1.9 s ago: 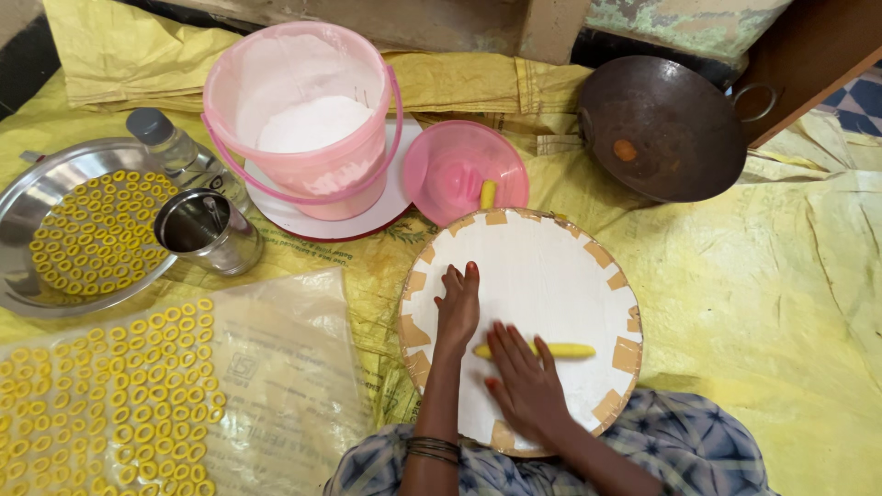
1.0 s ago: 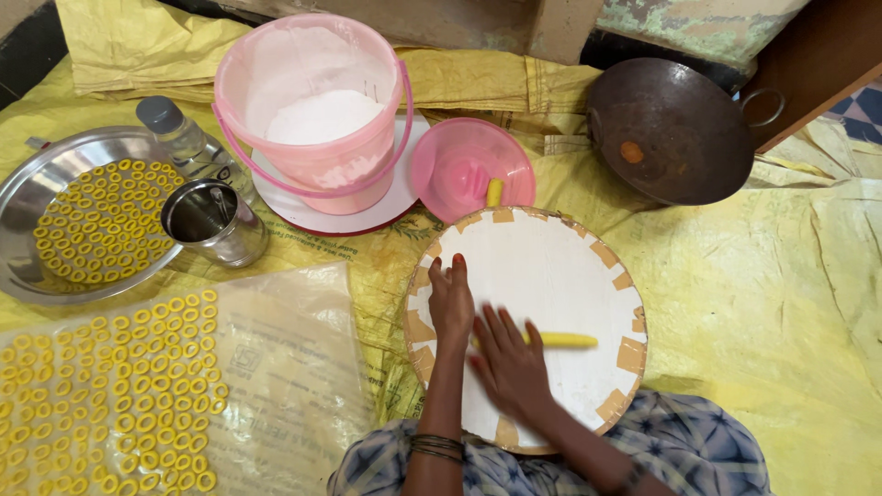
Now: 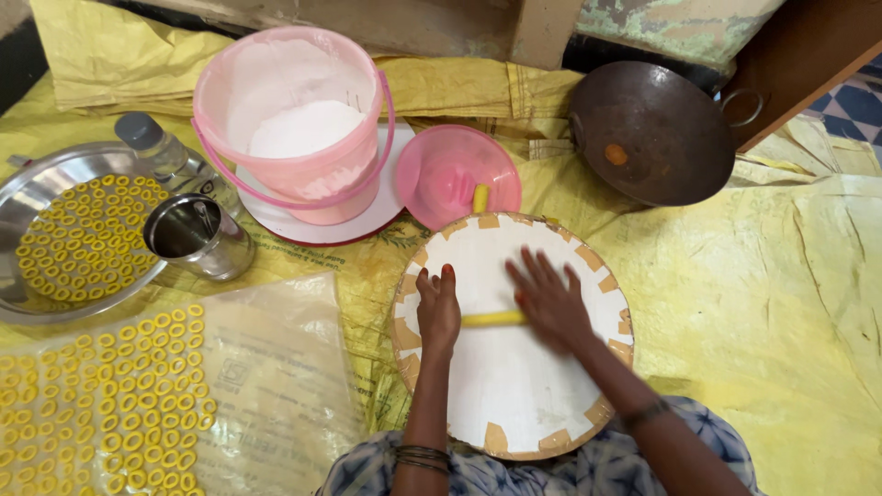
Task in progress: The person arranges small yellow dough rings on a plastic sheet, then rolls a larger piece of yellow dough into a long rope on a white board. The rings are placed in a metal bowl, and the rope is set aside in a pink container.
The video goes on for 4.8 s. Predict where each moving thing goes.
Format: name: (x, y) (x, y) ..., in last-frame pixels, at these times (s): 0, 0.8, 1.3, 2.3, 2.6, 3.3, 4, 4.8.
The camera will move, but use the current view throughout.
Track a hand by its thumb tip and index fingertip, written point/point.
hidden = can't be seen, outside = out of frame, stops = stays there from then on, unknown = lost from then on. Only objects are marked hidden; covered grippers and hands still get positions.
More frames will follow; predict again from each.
yellow dough rope: (518, 317) (525, 320) (525, 298) (527, 333) (527, 322) (531, 358) (528, 343) (526, 323)
right hand: (516, 295)/(510, 261) (535, 302)/(529, 268) (486, 282)/(492, 245) (486, 353)/(484, 313) (462, 318)/(464, 278) (463, 392)/(464, 347) (501, 363)/(512, 317) (537, 308)/(541, 271)

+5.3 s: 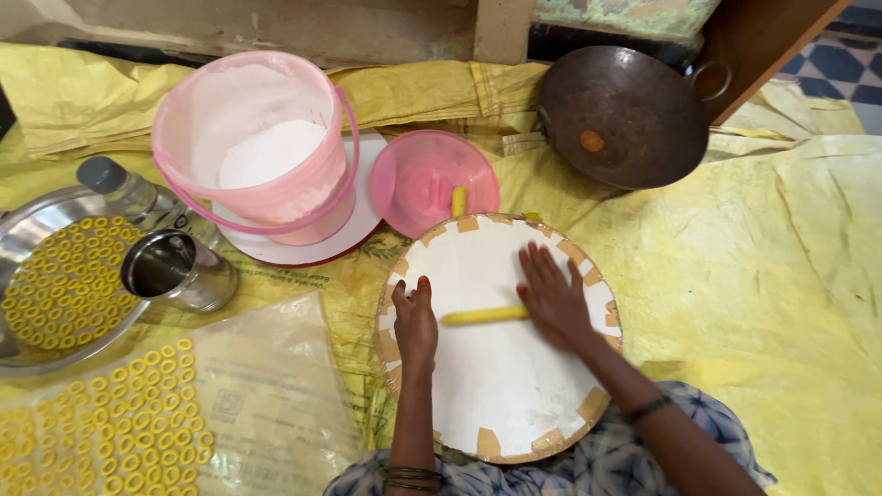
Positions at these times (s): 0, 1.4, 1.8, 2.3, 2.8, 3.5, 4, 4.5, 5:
yellow dough rope: (513, 313) (497, 314) (479, 324) (464, 329) (465, 317) (507, 331) (502, 279) (504, 333) (491, 311)
short yellow dough piece: hidden hidden (533, 305) (541, 245) (466, 187) stops
left hand: (423, 281)/(399, 283) (500, 314)/(496, 321) (485, 296)/(495, 314) (447, 281)/(467, 289) (445, 280)/(457, 279) (431, 276)/(423, 268) (428, 276)/(421, 275) (426, 277)/(424, 275) (415, 276)/(418, 275)
right hand: (521, 287)/(523, 250) (503, 321)/(499, 306) (534, 280)/(521, 276) (566, 205)/(528, 221) (508, 209)/(495, 208) (504, 346)/(505, 312) (470, 250)/(478, 217) (467, 358)/(471, 313) (448, 309)/(447, 270)

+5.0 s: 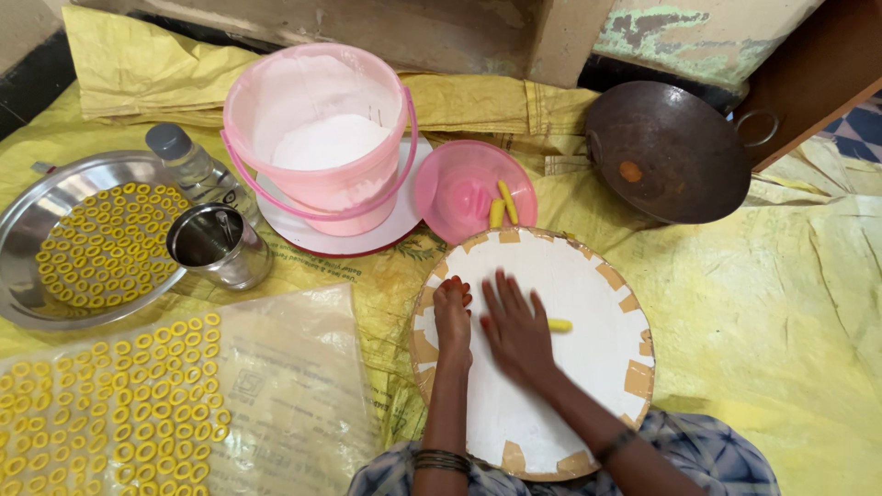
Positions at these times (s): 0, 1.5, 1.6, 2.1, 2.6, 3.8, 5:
yellow dough rope: (528, 324) (523, 307) (520, 301) (534, 355) (530, 299) (553, 339) (539, 304)
left hand: (455, 281)/(455, 280) (443, 283)/(436, 280) stops
right hand: (485, 316)/(489, 278) (488, 272)/(492, 242) (504, 261)/(510, 230) (538, 384)/(548, 339) (528, 268)/(537, 237) (560, 335)/(568, 294) (497, 262)/(515, 230)

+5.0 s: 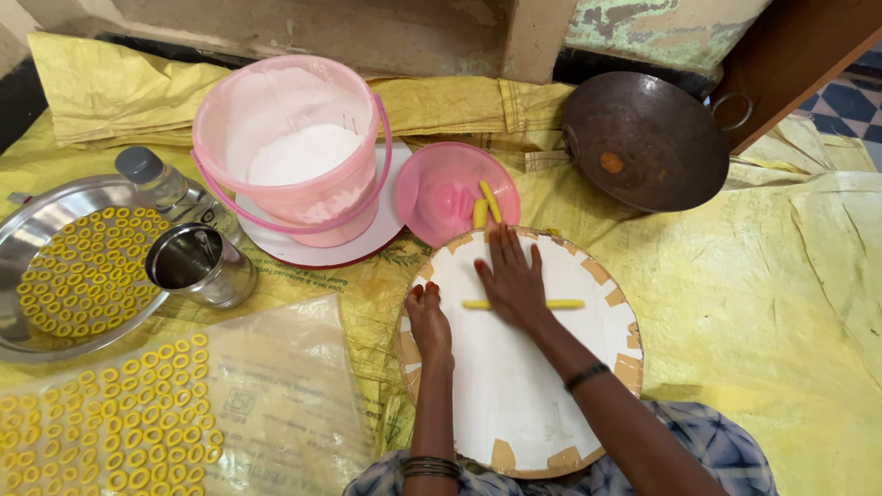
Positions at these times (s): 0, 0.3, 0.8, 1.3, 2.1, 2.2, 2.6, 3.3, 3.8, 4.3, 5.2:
yellow dough rope: (522, 304) (524, 330) (516, 311) (524, 360) (528, 364) (530, 376) (529, 304) (536, 338) (528, 326) (517, 320) (486, 325)
left hand: (430, 285)/(419, 286) (430, 284)/(421, 285) (427, 285)/(418, 286) (429, 284)/(423, 284) (433, 288)/(430, 286) (434, 288)/(430, 285) (430, 288)/(425, 286) (438, 289)/(429, 288) (465, 290)/(457, 283) (523, 318)/(521, 323) (475, 284)/(497, 303)
right hand: (479, 265)/(495, 231) (479, 322)/(479, 284) (460, 278)/(467, 244) (464, 386)/(462, 343) (525, 371)/(525, 328) (532, 393)/(529, 348) (523, 255)/(524, 223) (543, 316)/(542, 279) (531, 333)/(528, 314) (527, 327)/(521, 313) (527, 217)/(525, 211)

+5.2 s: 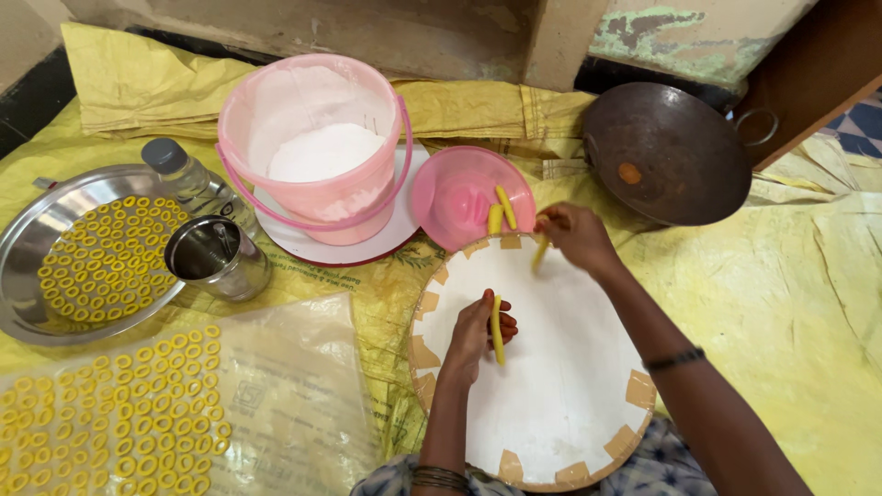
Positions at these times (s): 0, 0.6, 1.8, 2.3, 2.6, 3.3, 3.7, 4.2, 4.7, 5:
yellow dough rope: (496, 331) (497, 323) (548, 313) (544, 370) (530, 305) (536, 352) (528, 306) (537, 369) (536, 311) (545, 371)
thin yellow dough piece: (542, 249) (492, 207) stops
left hand: (487, 290)/(508, 310) (487, 291)/(493, 291) (466, 290)/(462, 286) stops
right hand: (542, 224)/(540, 218) (516, 293)/(509, 279) (506, 264)/(522, 232) (498, 395)/(508, 347) (488, 258)/(506, 226) (486, 359)/(491, 316) (503, 264)/(510, 230) (522, 395)/(524, 348) (520, 275)/(525, 240) (539, 391)/(544, 343)

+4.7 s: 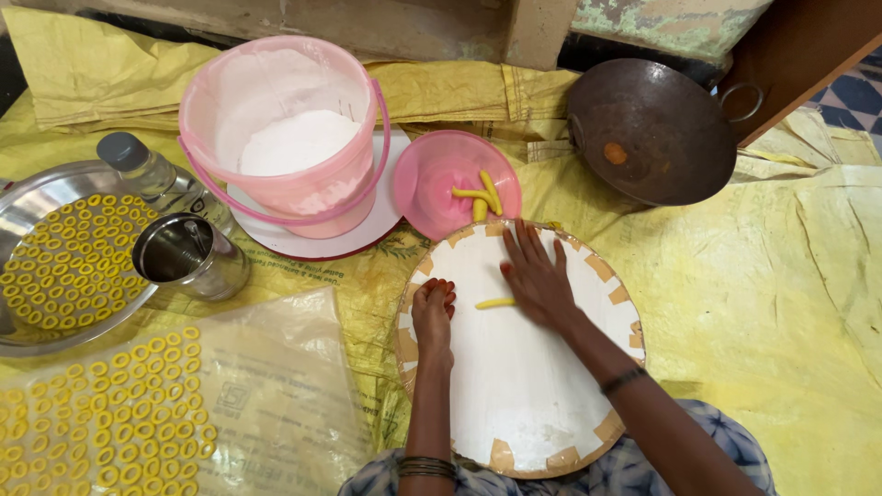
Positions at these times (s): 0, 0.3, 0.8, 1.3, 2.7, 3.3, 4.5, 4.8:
yellow dough rope: (521, 300) (531, 361) (532, 291) (542, 340) (538, 325) (529, 289) (529, 341) (529, 337)
left hand: (440, 285)/(439, 280) (443, 284)/(441, 281) (441, 287)/(438, 282) (445, 287)/(442, 282) (443, 287)/(440, 281) (440, 286)/(439, 279) (424, 278)/(423, 271) (425, 279)/(424, 272)
right hand: (504, 265)/(508, 228) (526, 381)/(530, 333) (525, 246)/(534, 212) (543, 341)/(547, 300) (493, 323)/(498, 278) (480, 243)/(492, 208) (456, 355)/(464, 310) (454, 344)/(460, 301)

